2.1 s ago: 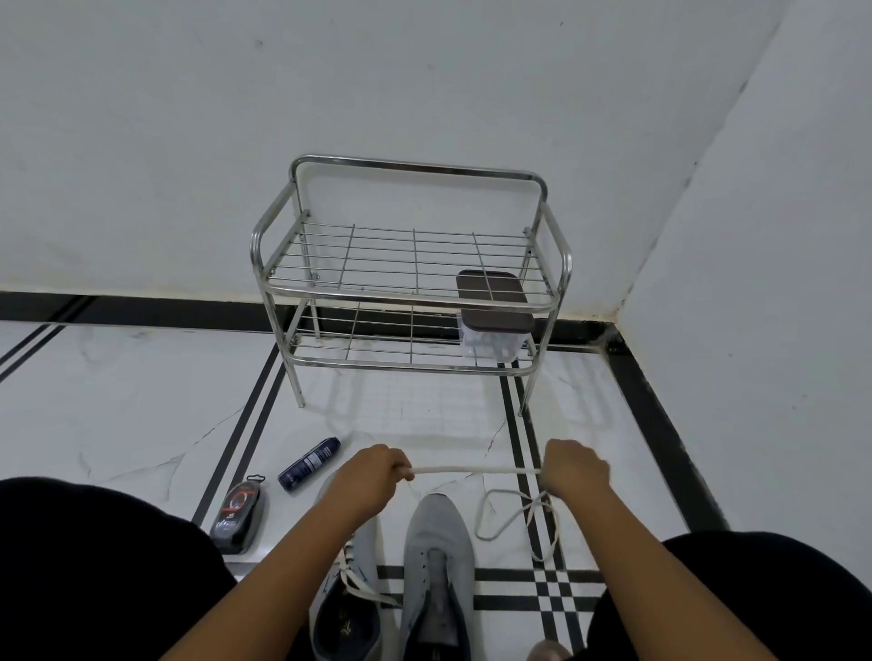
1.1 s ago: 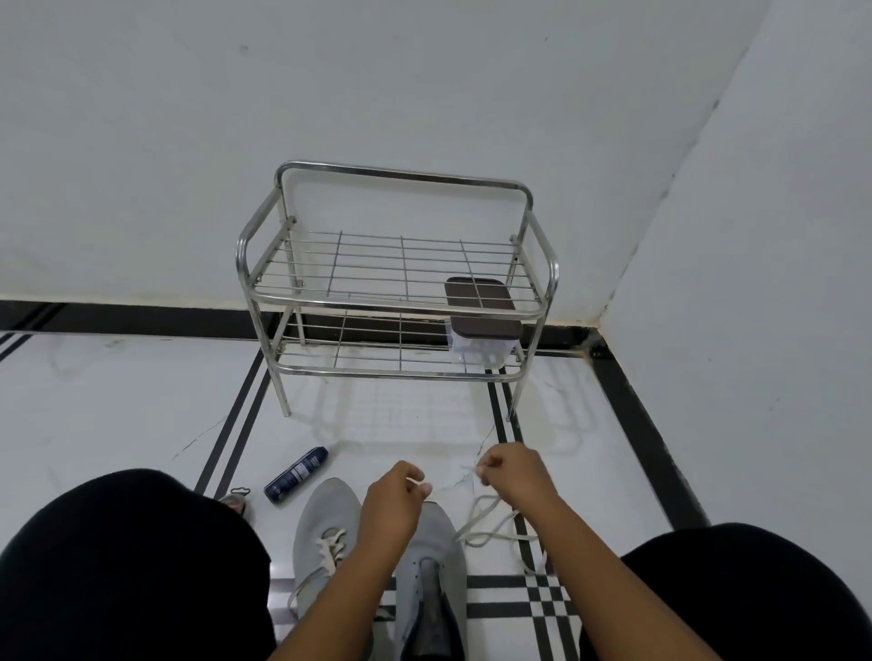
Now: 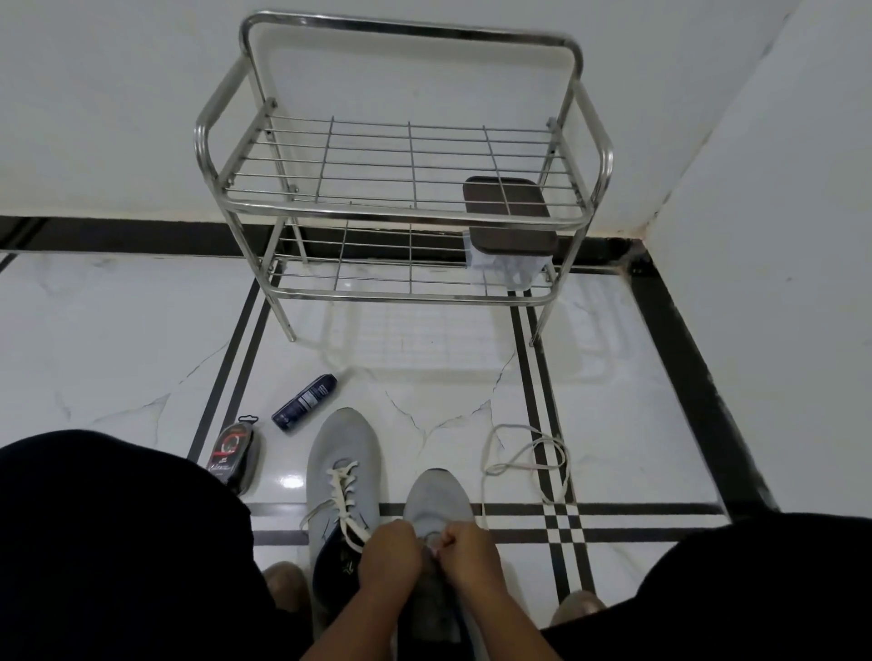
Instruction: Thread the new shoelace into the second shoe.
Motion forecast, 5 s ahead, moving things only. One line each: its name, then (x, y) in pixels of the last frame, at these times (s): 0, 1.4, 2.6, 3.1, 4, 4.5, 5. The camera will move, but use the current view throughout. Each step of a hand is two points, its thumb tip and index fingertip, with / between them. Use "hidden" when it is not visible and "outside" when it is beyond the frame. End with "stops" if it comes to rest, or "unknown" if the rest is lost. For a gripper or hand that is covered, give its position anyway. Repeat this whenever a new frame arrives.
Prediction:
white shoelace: (526, 458) (528, 456) (529, 457) (530, 497) (530, 530) (494, 547) (462, 545)
grey sneaker without laces: (437, 563) (445, 570) (449, 576) (455, 583) (456, 588) stops
left hand: (405, 538)/(406, 544) (423, 552)/(426, 560) (427, 525)/(425, 525) (304, 411)/(317, 418) (420, 529)/(415, 525) (352, 482)/(350, 482) (441, 541)/(426, 538)
right hand: (438, 542)/(437, 558) (436, 554)/(426, 552) (459, 564)/(464, 568) (495, 568)/(487, 567) (494, 566)/(490, 560) (486, 564)/(488, 563) (450, 541)/(458, 548)

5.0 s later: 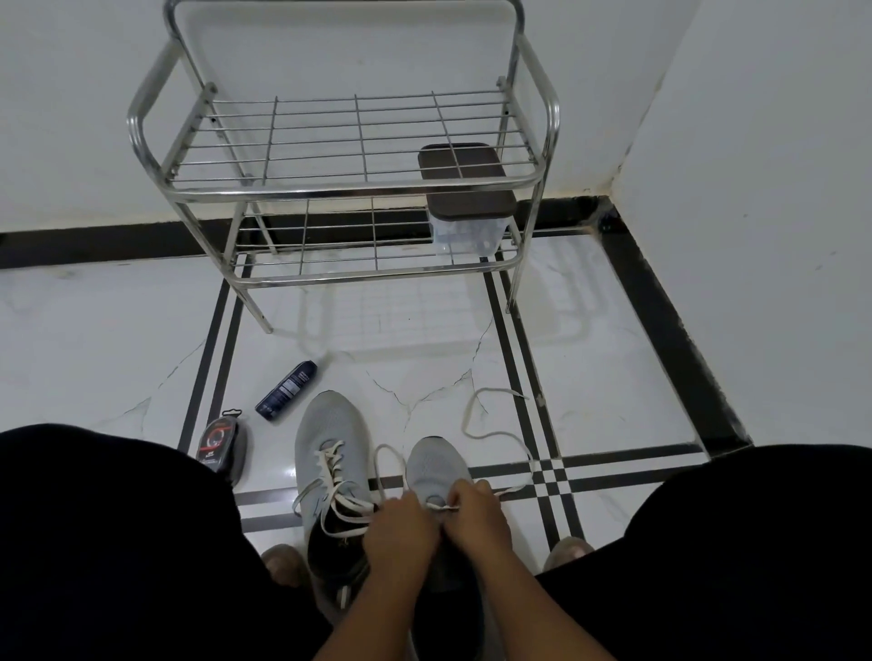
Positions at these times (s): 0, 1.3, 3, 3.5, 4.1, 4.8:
white shoelace: (450, 507) (474, 508) (460, 494) (460, 493) (464, 488) (457, 469)
left hand: (428, 505)/(414, 504) (408, 503)/(413, 497) (427, 521)/(414, 532) (421, 530)/(415, 532) (430, 529)/(420, 534) (467, 424)/(479, 422)
right hand: (438, 504)/(446, 510) (460, 539)/(470, 537) (522, 475)/(516, 481) (451, 500)/(457, 508) (446, 497)/(460, 501) (465, 390)/(464, 400)

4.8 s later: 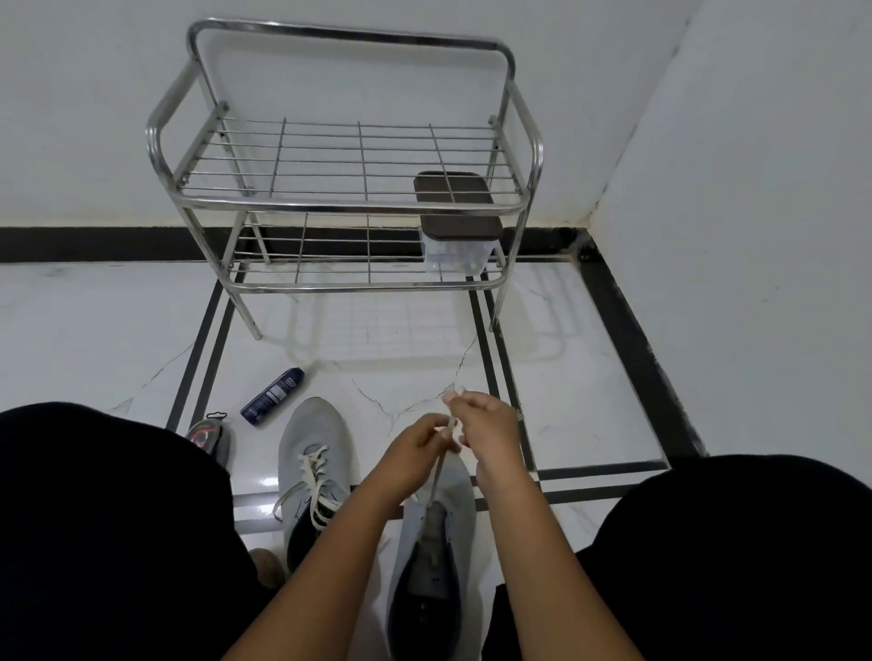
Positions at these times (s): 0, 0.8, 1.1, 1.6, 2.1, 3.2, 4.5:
white shoelace: (439, 470) (383, 403) (351, 417) (406, 447) (389, 445) (384, 467) (387, 456)
grey sneaker without laces: (433, 559) (433, 559) (433, 559) (433, 559) (433, 559) (433, 534) (433, 538)
left hand: (451, 429)/(461, 428) (363, 403)/(354, 424) (321, 425)/(315, 434) (428, 395)/(443, 403) (341, 347)/(347, 357) (422, 504)/(416, 526) (423, 516)/(427, 520)
right hand: (450, 395)/(448, 406) (547, 329)/(546, 333) (533, 335)/(532, 333) (426, 394)/(428, 397) (466, 413)/(463, 423) (447, 535)/(441, 530) (444, 517)/(436, 515)

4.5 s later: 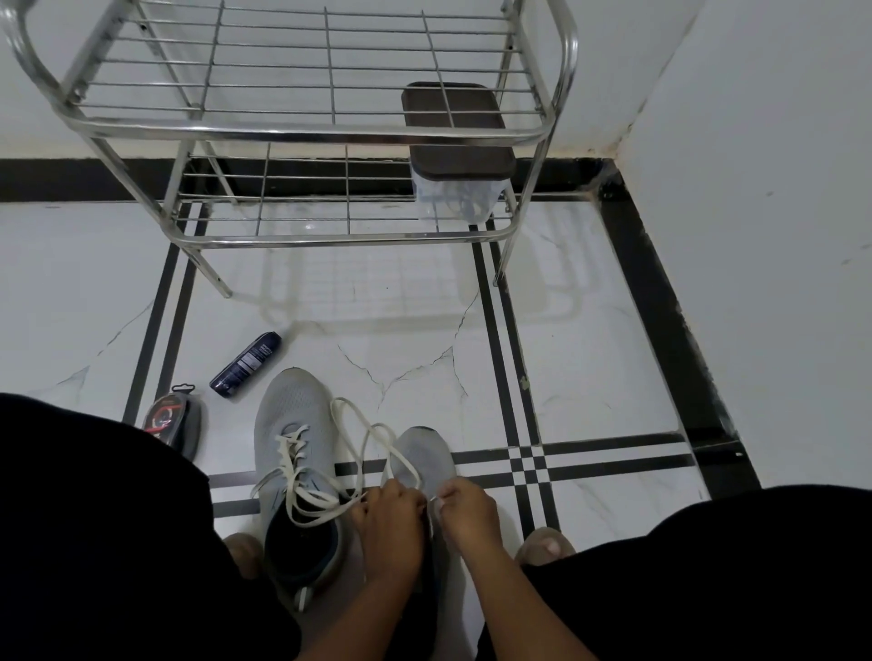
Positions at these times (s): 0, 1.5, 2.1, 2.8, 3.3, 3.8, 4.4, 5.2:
white shoelace: (376, 436) (437, 494) (435, 499) (438, 496) (437, 499) (435, 505) (437, 406) (407, 486)
grey sneaker without laces: (425, 538) (408, 611) (408, 603) (407, 623) (405, 639) outside stops
left hand: (415, 504)/(421, 505) (402, 526)/(387, 520) (386, 523)/(376, 512) (381, 504)/(382, 486) (377, 501)/(369, 478) (378, 456)/(362, 458) (377, 188)/(373, 225) (366, 358)/(383, 356)
right hand: (440, 503)/(431, 502) (480, 484)/(487, 455) (459, 497)/(455, 497) (449, 494)/(455, 494) (415, 530)/(441, 513) (453, 434)/(445, 435) outside/(514, 6) (474, 418)/(491, 394)

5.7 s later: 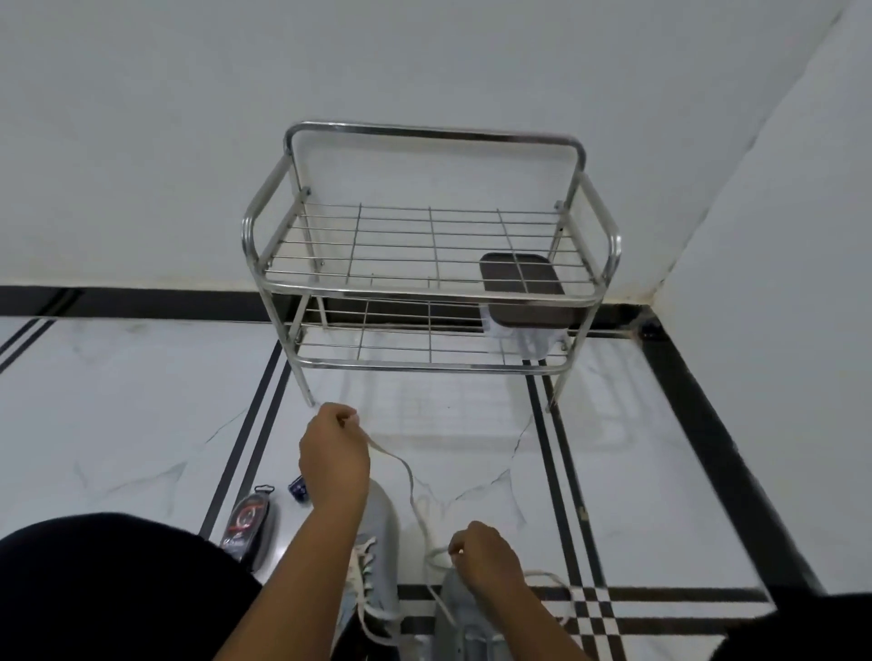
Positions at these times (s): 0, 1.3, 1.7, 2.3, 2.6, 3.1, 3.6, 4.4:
white shoelace: (426, 545) (424, 578) (445, 547) (525, 556) (577, 522) (585, 509) (600, 534) (599, 533)
left hand: (343, 417)/(352, 413) (402, 448)/(412, 454) (404, 414)/(415, 421) (538, 279)/(530, 280) (617, 262)/(604, 257) (643, 280)/(629, 264) (651, 275)/(653, 260) (656, 283)/(665, 271)
right hand: (470, 551)/(455, 550) (468, 532)/(472, 534) (458, 424)/(452, 423) (561, 260)/(563, 256) (617, 248)/(618, 244) (667, 239)/(645, 236) (672, 246)/(661, 243) (671, 232)/(652, 232)

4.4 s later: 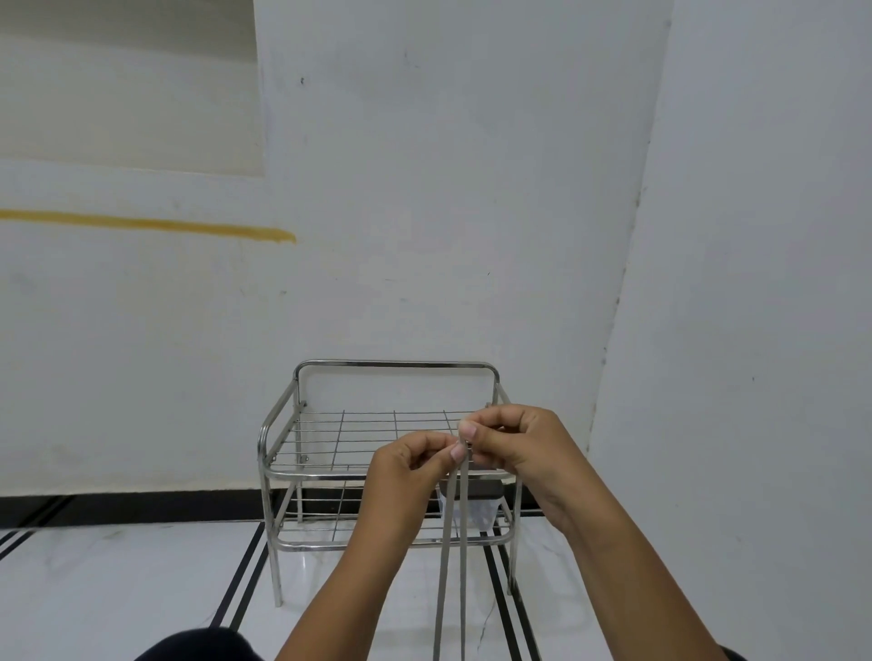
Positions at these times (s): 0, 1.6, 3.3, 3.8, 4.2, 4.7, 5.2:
white shoelace: (454, 559) (456, 561) outside outside outside outside (450, 621)
left hand: (463, 446)/(467, 442) (469, 454)/(476, 458) outside outside outside (449, 610)/(452, 624) (468, 486)/(473, 493)
right hand: (458, 428)/(458, 428) (463, 419)/(459, 422) outside outside unknown

